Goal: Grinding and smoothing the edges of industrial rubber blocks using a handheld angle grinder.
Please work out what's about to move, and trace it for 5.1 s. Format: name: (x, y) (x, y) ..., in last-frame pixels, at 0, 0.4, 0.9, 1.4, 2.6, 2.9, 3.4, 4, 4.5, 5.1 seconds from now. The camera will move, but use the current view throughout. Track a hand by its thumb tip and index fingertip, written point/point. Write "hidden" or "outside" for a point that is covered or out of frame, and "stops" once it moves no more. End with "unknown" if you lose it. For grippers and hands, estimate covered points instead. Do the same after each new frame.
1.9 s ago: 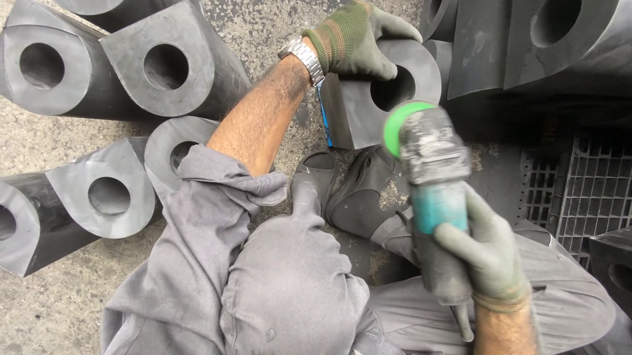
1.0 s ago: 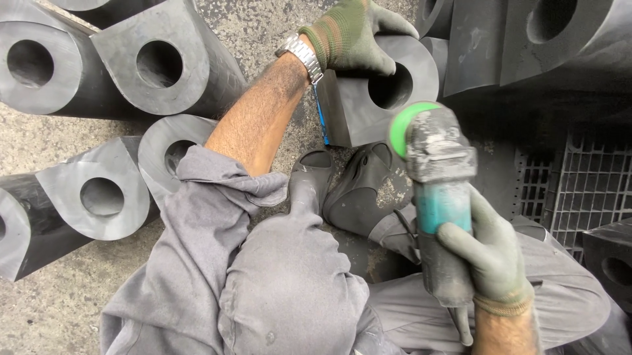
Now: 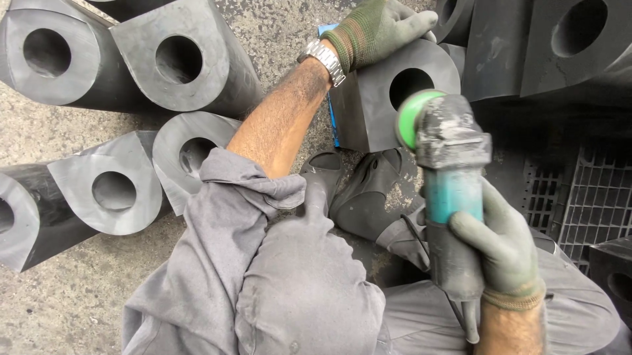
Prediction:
teal angle grinder with green disc: (453, 189) (521, 198) (485, 204) (441, 192) (479, 188) (456, 168) (476, 180) (488, 190) (445, 191) (457, 194)
dark gray D-shaped rubber block with a hole: (400, 98) (398, 98) (398, 82) (401, 84) (404, 81) (401, 77) (403, 80) (404, 84) (400, 83) (398, 85)
left hand: (435, 20)/(429, 39) (413, 16)/(395, 4) (388, 71)/outside (413, 38)/outside (410, 27)/outside (405, 19)/outside (407, 29)/outside (403, 70)/(440, 15) (428, 47)/(437, 14) (423, 28)/(434, 17)
right hand: (457, 214)/(445, 177) (524, 225)/(510, 190) (488, 233)/(475, 189) (452, 220)/(439, 177) (475, 210)/(462, 174) (460, 193)/(444, 162) (480, 204)/(466, 167) (488, 216)/(475, 181) (451, 216)/(442, 175) (453, 218)/(445, 184)

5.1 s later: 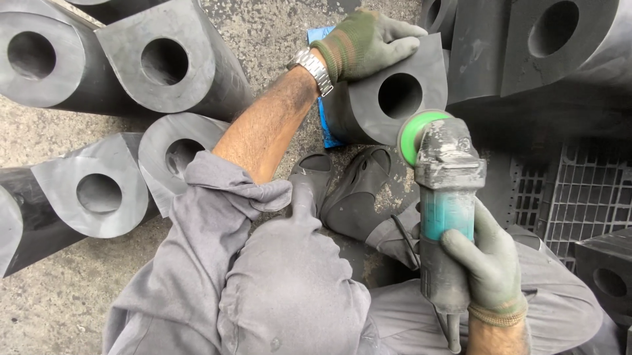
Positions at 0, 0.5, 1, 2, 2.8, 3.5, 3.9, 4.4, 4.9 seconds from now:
teal angle grinder with green disc: (447, 205) (442, 201) (458, 202) (473, 202) (454, 204) (415, 197) (455, 199) (510, 203) (497, 200)
left hand: (414, 43)/(424, 33) (414, 41)/(423, 35) (415, 39)/(421, 38) (394, 83)/(400, 14) (389, 46)/(399, 28) (387, 43)/(401, 31) (395, 47)/(408, 28) (392, 89)/(375, 29) (381, 92)/(415, 34)
right hand: (444, 229)/(436, 195) (436, 224)/(431, 187) (450, 224)/(442, 192) (464, 220)/(462, 193) (440, 222)/(440, 196) (407, 223)/(411, 190) (442, 217)/(444, 189) (502, 222)/(491, 190) (487, 216)/(481, 190)

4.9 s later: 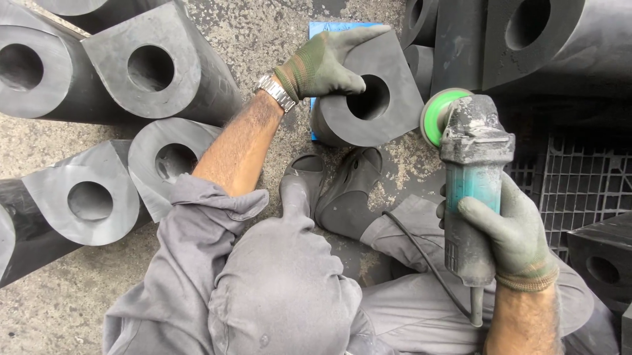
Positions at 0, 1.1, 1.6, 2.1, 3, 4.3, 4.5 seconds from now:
teal angle grinder with green disc: (473, 183) (440, 179) (516, 188) (556, 209) (539, 228) (286, 147) (281, 144)
dark gray D-shaped rubber block with a hole: (365, 97) (371, 98) (369, 95) (375, 80) (354, 68) (346, 115) (344, 114)
left hand: (358, 85)/(387, 26) (373, 50)/(390, 32) (391, 76)/(397, 31) (403, 134)/(417, 93) (347, 45)/(309, 58) (300, 137)/(286, 126) (284, 136)/(290, 130)
right hand: (463, 199)/(458, 176) (428, 198)/(429, 168) (513, 200)/(498, 177) (552, 236)/(525, 211) (540, 245)/(514, 215) (267, 160)/(290, 135) (261, 157)/(284, 135)

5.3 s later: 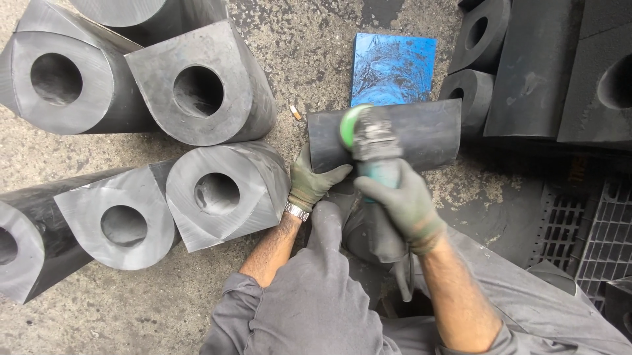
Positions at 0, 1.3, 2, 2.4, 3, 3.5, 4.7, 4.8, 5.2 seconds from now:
teal angle grinder with green disc: (379, 176) (469, 172) (546, 295) (555, 303) (531, 292) (528, 283) (535, 285) (537, 285) (543, 274)
dark gray D-shaped rubber block with a hole: (387, 135) (366, 141) (361, 115) (360, 104) (415, 74) (439, 99) (445, 97) (446, 98) (452, 110)
left hand: (349, 167)/(325, 145) (342, 167)/(319, 142) (423, 165)/(434, 155) (419, 141)/(416, 130) (439, 113)/(402, 74) (441, 159)/(434, 125) (440, 157)/(439, 118) (420, 153)/(441, 119) (420, 153)/(454, 118)
right hand: (361, 183)/(373, 169) (459, 170)/(451, 162) (558, 305)/(535, 276) (568, 311)/(540, 282) (542, 294)/(512, 272) (534, 289)/(511, 263) (539, 289)/(512, 269) (540, 290)/(514, 268) (540, 285)/(525, 257)

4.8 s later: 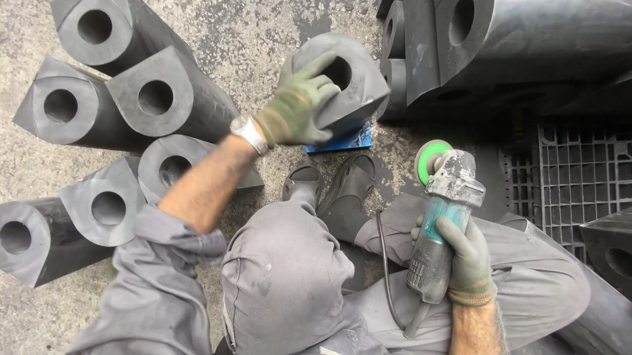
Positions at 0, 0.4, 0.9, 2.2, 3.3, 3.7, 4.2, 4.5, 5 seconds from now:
teal angle grinder with green disc: (445, 217) (433, 199) (401, 175) (365, 169) (385, 160) (365, 151) (372, 151) (366, 155) (445, 181)
left hand: (328, 132)/(334, 100) (328, 131)/(337, 95) (334, 145)/(331, 93) (336, 144)/(296, 67) (338, 147)/(298, 85) (339, 146)/(297, 84) (336, 146)/(298, 85) (335, 145)/(296, 85) (345, 105)/(296, 77)
right hand: (442, 218)/(430, 211) (426, 205)/(423, 193) (390, 183)/(393, 175) (351, 178)/(362, 162) (364, 170)/(375, 160) (346, 162)/(359, 147) (352, 158)/(366, 144) (351, 162)/(363, 151) (434, 189)/(437, 176)

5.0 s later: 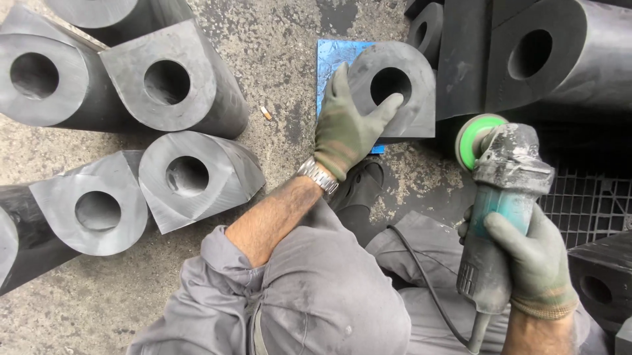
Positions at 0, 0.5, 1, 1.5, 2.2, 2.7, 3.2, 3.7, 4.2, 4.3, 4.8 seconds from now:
teal angle grinder with green disc: (499, 207) (482, 208) (456, 184) (462, 177) (441, 179) (430, 170) (444, 121) (431, 119) (414, 122) (420, 112) (432, 105)
dark gray D-shaped rubber block with a hole: (388, 92) (386, 103) (384, 105) (386, 107) (384, 104) (385, 102) (382, 104) (380, 108) stops
left hand: (395, 104)/(341, 62) (389, 85)/(406, 42) (392, 54)/(401, 45) (387, 49)/(397, 46) (384, 44)/(395, 46) (351, 21)/(384, 47) (348, 96)/(339, 68) (369, 127)/(335, 83) stops
right hand: (491, 216)/(484, 198) (472, 212)/(465, 195) (446, 188)/(446, 173) (449, 180)/(444, 165) (429, 182)/(429, 166) (417, 175)/(416, 155) (430, 123)/(428, 115) (416, 123)/(417, 114) (399, 126)/(407, 113) (406, 119)/(413, 108) (415, 112)/(419, 103)

